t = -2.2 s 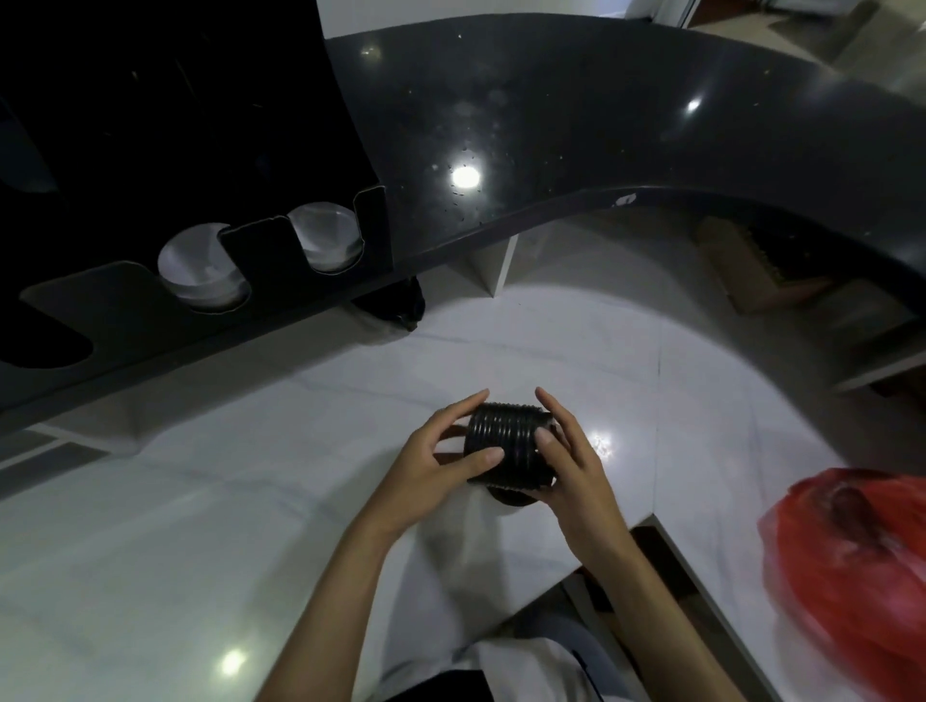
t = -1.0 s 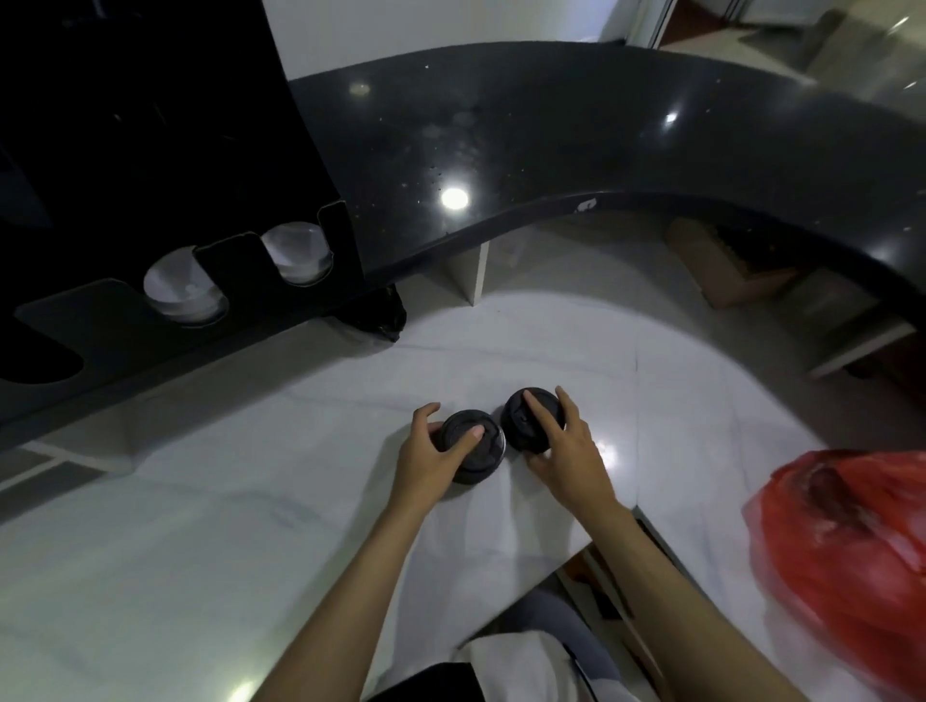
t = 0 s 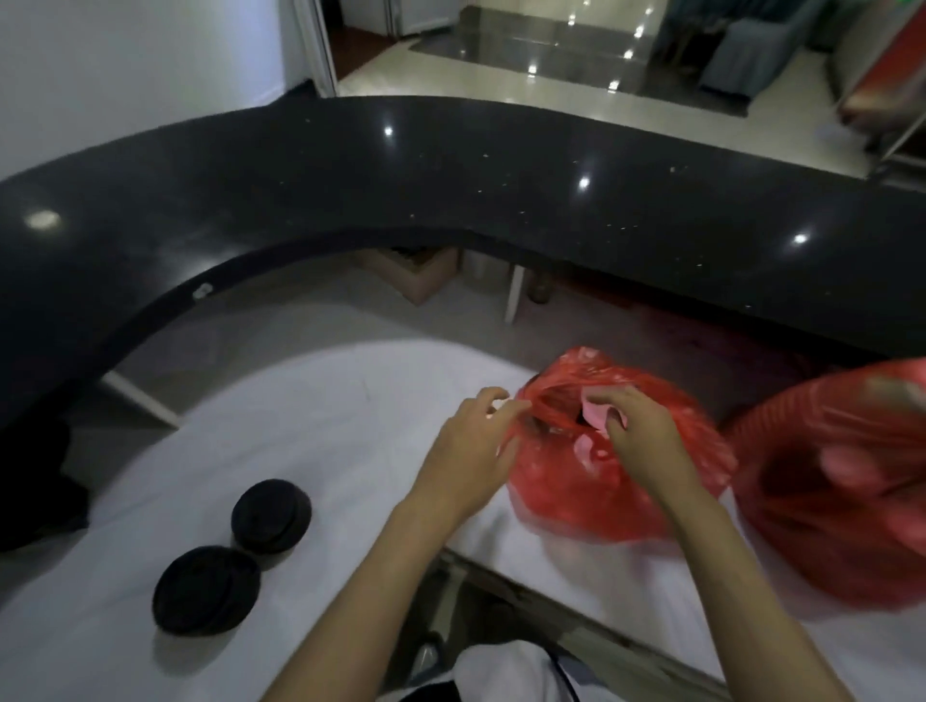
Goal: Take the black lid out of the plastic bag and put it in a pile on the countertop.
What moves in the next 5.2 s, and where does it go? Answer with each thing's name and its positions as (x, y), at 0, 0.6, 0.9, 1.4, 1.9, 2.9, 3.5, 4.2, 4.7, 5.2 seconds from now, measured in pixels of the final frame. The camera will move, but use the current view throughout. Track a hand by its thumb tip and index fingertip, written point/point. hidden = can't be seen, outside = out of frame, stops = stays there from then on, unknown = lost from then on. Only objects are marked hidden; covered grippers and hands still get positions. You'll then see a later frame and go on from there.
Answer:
stack of glossy black lids: hidden (573, 391) (579, 398) (557, 399) (600, 356) (271, 555) (257, 546) (297, 480) (314, 459) (321, 459)
red plastic bag of lids: (615, 452) (604, 449) (597, 451) (601, 447) stops
left hand: (511, 433)/(524, 403) (559, 378)/(543, 375) (564, 391)/(538, 358) (529, 393)/(537, 370) (569, 356)/(550, 339) (265, 580)/(238, 509) (265, 579)/(226, 493) (237, 557)/(206, 502) (215, 593)/(201, 553) (270, 541)/(262, 513)
right hand: (617, 419)/(591, 398) (630, 390)/(611, 373) (579, 405)/(567, 376) (558, 411)/(550, 377) (599, 373)/(611, 322) (287, 549)/(284, 497) (269, 547)/(265, 485) (271, 494)/(290, 442) (306, 496)/(294, 430) (363, 466)/(347, 434)

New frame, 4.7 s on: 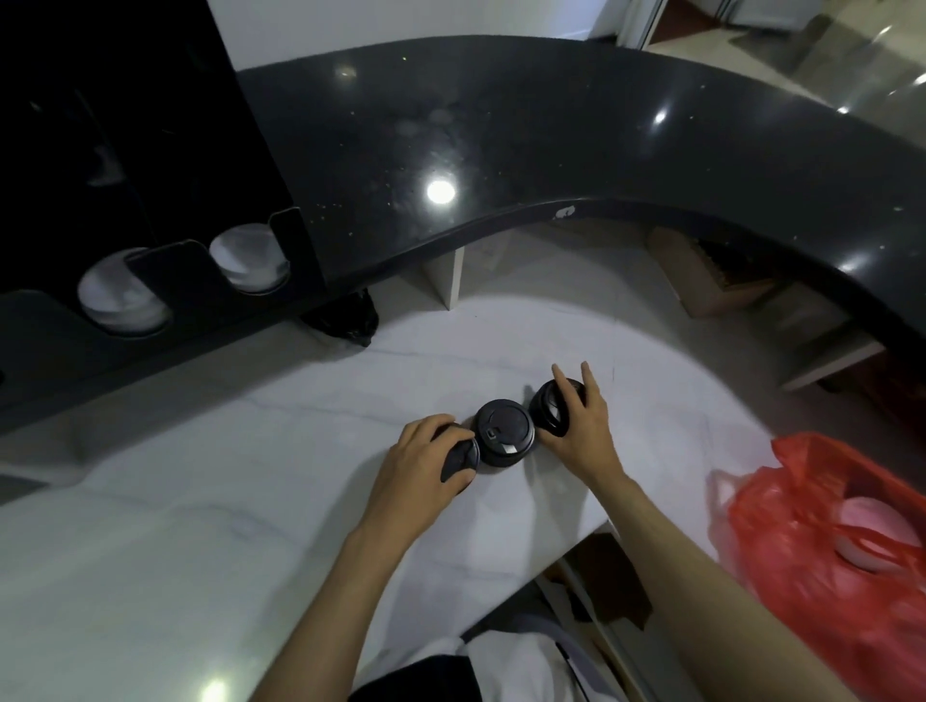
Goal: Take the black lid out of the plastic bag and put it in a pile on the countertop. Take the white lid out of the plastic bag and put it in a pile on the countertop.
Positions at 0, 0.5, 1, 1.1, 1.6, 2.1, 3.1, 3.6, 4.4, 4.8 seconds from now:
stack of white lids: hidden (871, 531) (871, 531) (871, 531) (871, 531) (887, 545) (885, 528) (900, 539) (869, 533) (826, 540)
red plastic bag of lids: (836, 557) (836, 557) (836, 557) (836, 557) (874, 594) (870, 599) (877, 598) (913, 615) outside (900, 613)
left hand: (469, 469)/(469, 429) (537, 460)/(535, 432) (800, 516)/(821, 506) (854, 529)/(889, 519) outside/(919, 529) outside outside outside outside/(922, 509) (915, 600)/(893, 510)
right hand: (535, 431)/(555, 370) (614, 443)/(616, 406) (916, 557)/(908, 526) (921, 582)/(912, 547) outside outside (921, 560)/outside outside outside outside

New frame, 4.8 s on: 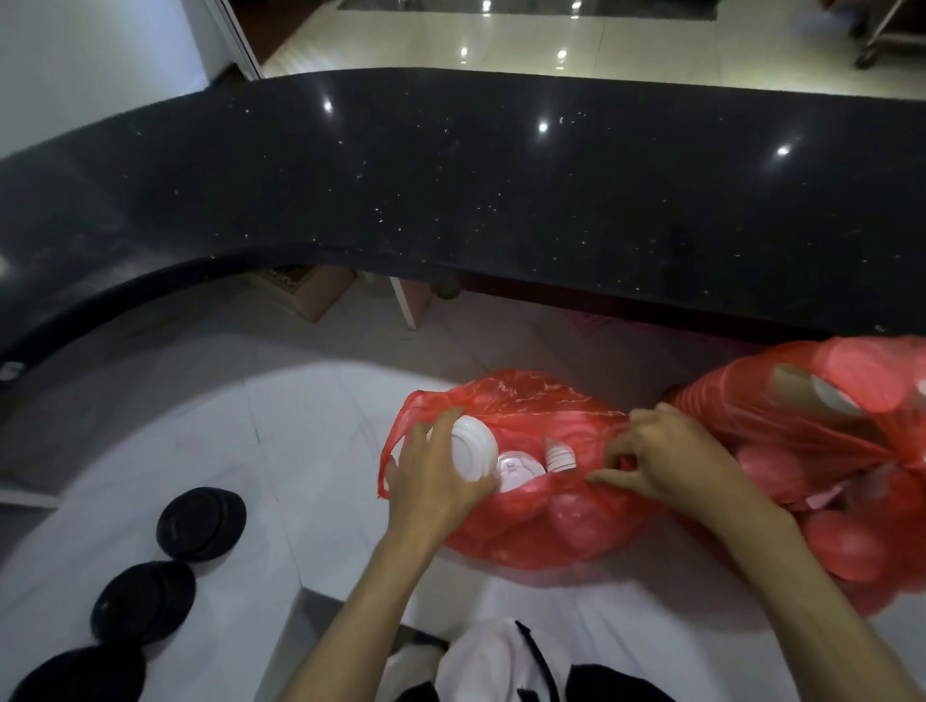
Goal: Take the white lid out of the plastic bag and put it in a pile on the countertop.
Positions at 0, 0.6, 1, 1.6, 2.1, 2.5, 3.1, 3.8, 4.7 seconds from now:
stack of white lids: (469, 449) (506, 473) (493, 452) (517, 491) (496, 493) (472, 503) (250, 555) (244, 550) (239, 551)
left hand: (501, 471)/(459, 404) (506, 514)/(508, 432) (511, 480)/(488, 411) (532, 539)/(503, 450) (525, 540)/(482, 460) (468, 531)/(443, 460) (206, 568)/(213, 564) (231, 565)/(203, 556) (506, 503)/(520, 481)
right hand: (587, 477)/(618, 472) (531, 450)/(519, 436) (545, 472)/(540, 461) (546, 498)/(536, 475) (481, 491)/(504, 468) (488, 511)/(495, 472) (256, 559)/(259, 526) (256, 537)/(263, 525) (564, 492)/(562, 467)

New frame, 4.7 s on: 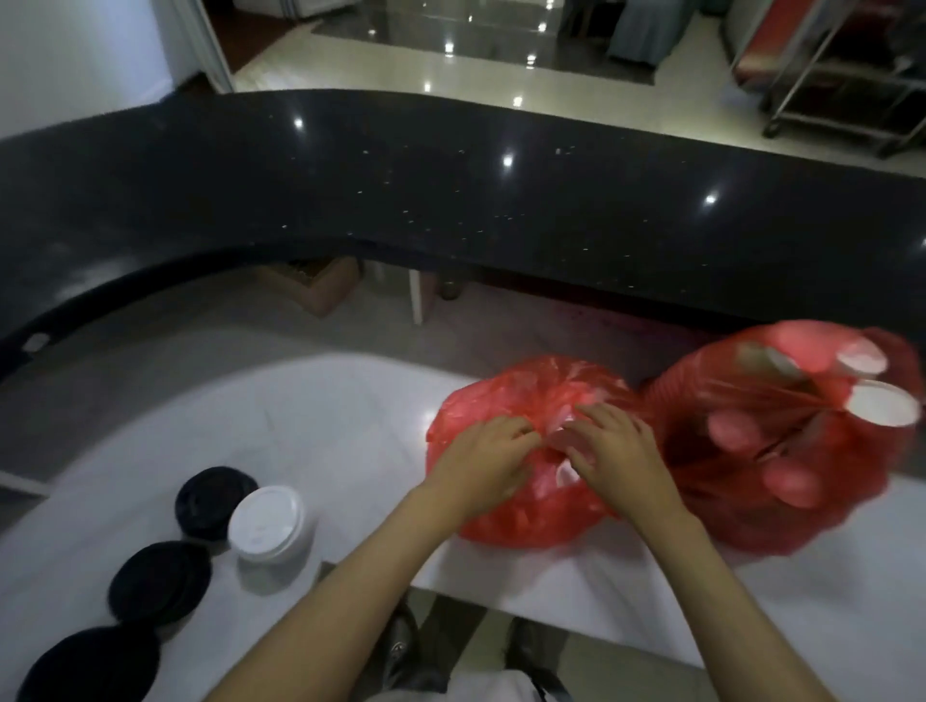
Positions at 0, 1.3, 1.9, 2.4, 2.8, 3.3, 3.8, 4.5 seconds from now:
stack of white lids: hidden (564, 403) (538, 386) (445, 430) (296, 535) (113, 619) (104, 634) (187, 627)
red plastic bag of lids: (535, 452) (519, 431) (532, 431) stops
left hand: (527, 463)/(535, 447) (562, 420)/(549, 387) (531, 412)/(503, 367) (465, 475)/(410, 402) (307, 580)/(247, 488) (157, 645)/(103, 570) (145, 666)/(100, 581) (224, 657)/(199, 571)
right hand: (571, 456)/(567, 437) (613, 446)/(601, 402) (597, 404)/(594, 387) (425, 452)/(457, 384) (286, 553)/(301, 467) (101, 639)/(123, 550) (69, 641)/(104, 554) (150, 638)/(170, 608)

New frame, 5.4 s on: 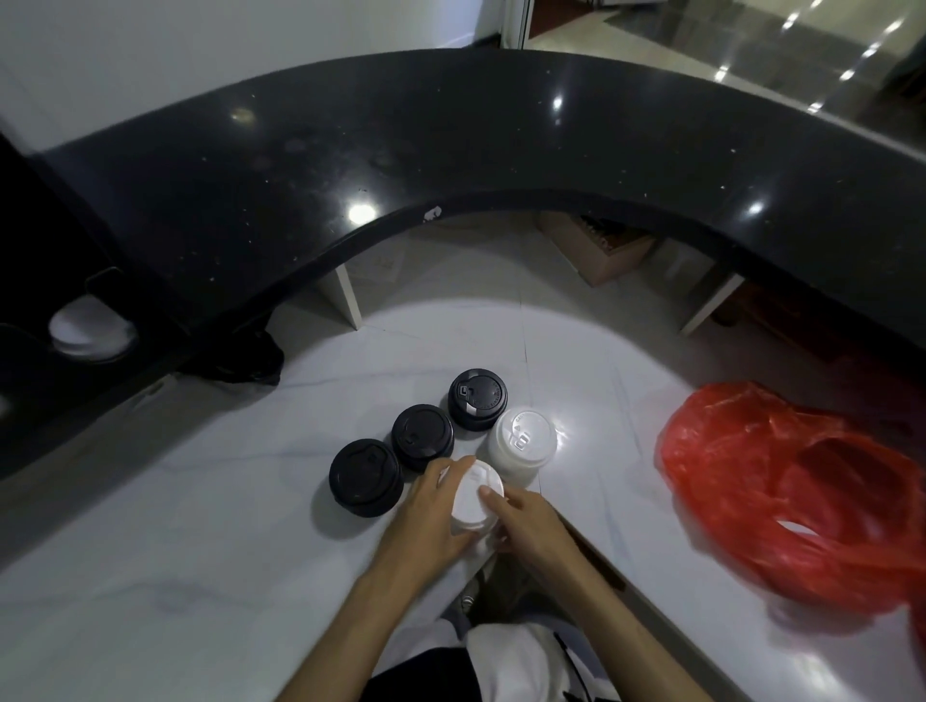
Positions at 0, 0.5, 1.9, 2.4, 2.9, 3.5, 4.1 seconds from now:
short stack of white lids: hidden hidden (806, 560) (873, 580) outside (615, 562) (390, 580)
red plastic bag of lids: (793, 495) (793, 495) (787, 512) (777, 519) (781, 494) stops
left hand: (493, 526)/(472, 457) (484, 540)/(472, 456) (767, 580)/(789, 541) (754, 568)/(744, 537) (791, 565)/(779, 536) (587, 555)/(561, 514) (412, 600)/(373, 536)
right hand: (479, 484)/(475, 486) (548, 484)/(535, 474) (788, 596)/(828, 530) (840, 570)/(835, 563) (924, 572)/outside (627, 559)/(625, 522) (426, 581)/(432, 567)

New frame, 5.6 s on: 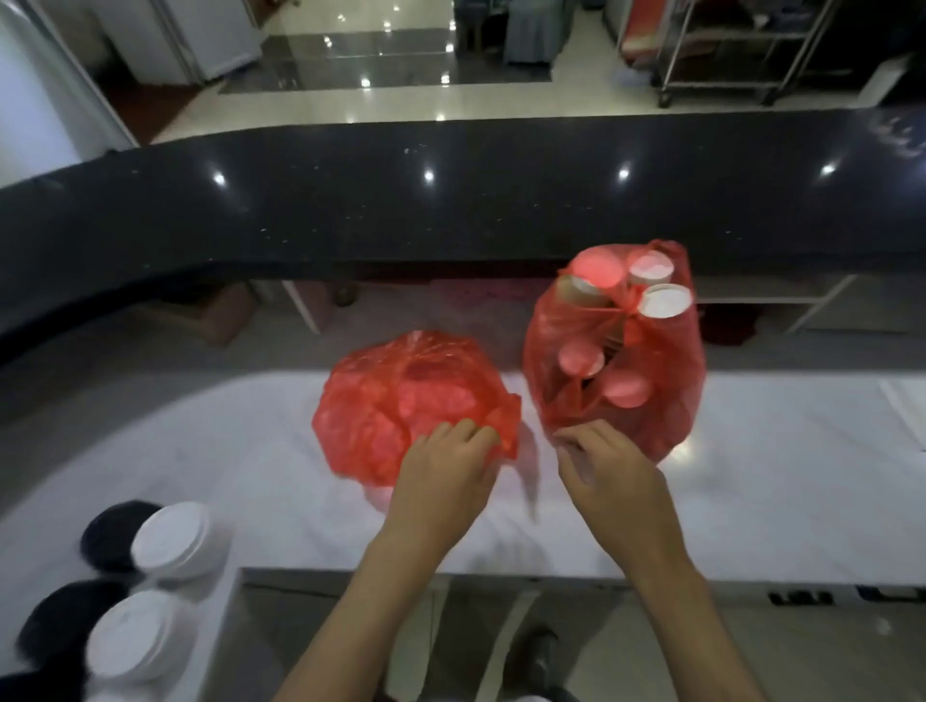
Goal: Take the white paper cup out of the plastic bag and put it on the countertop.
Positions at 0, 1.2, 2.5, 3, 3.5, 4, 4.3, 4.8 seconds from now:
red plastic bag of paper cups: (616, 352) (599, 370) stops
left hand: (483, 463)/(485, 455) (621, 321)/(619, 307) (603, 332)/(604, 326) (600, 337)/(603, 329) (610, 330)/(611, 323) (608, 325)/(597, 332) (601, 330)/(602, 327) (599, 332)/(606, 328)
right hand: (563, 454)/(557, 441) (634, 321)/(639, 310) (614, 340)/(625, 331) (611, 341)/(625, 333) (621, 333)/(634, 331) (619, 332)/(627, 329) stops

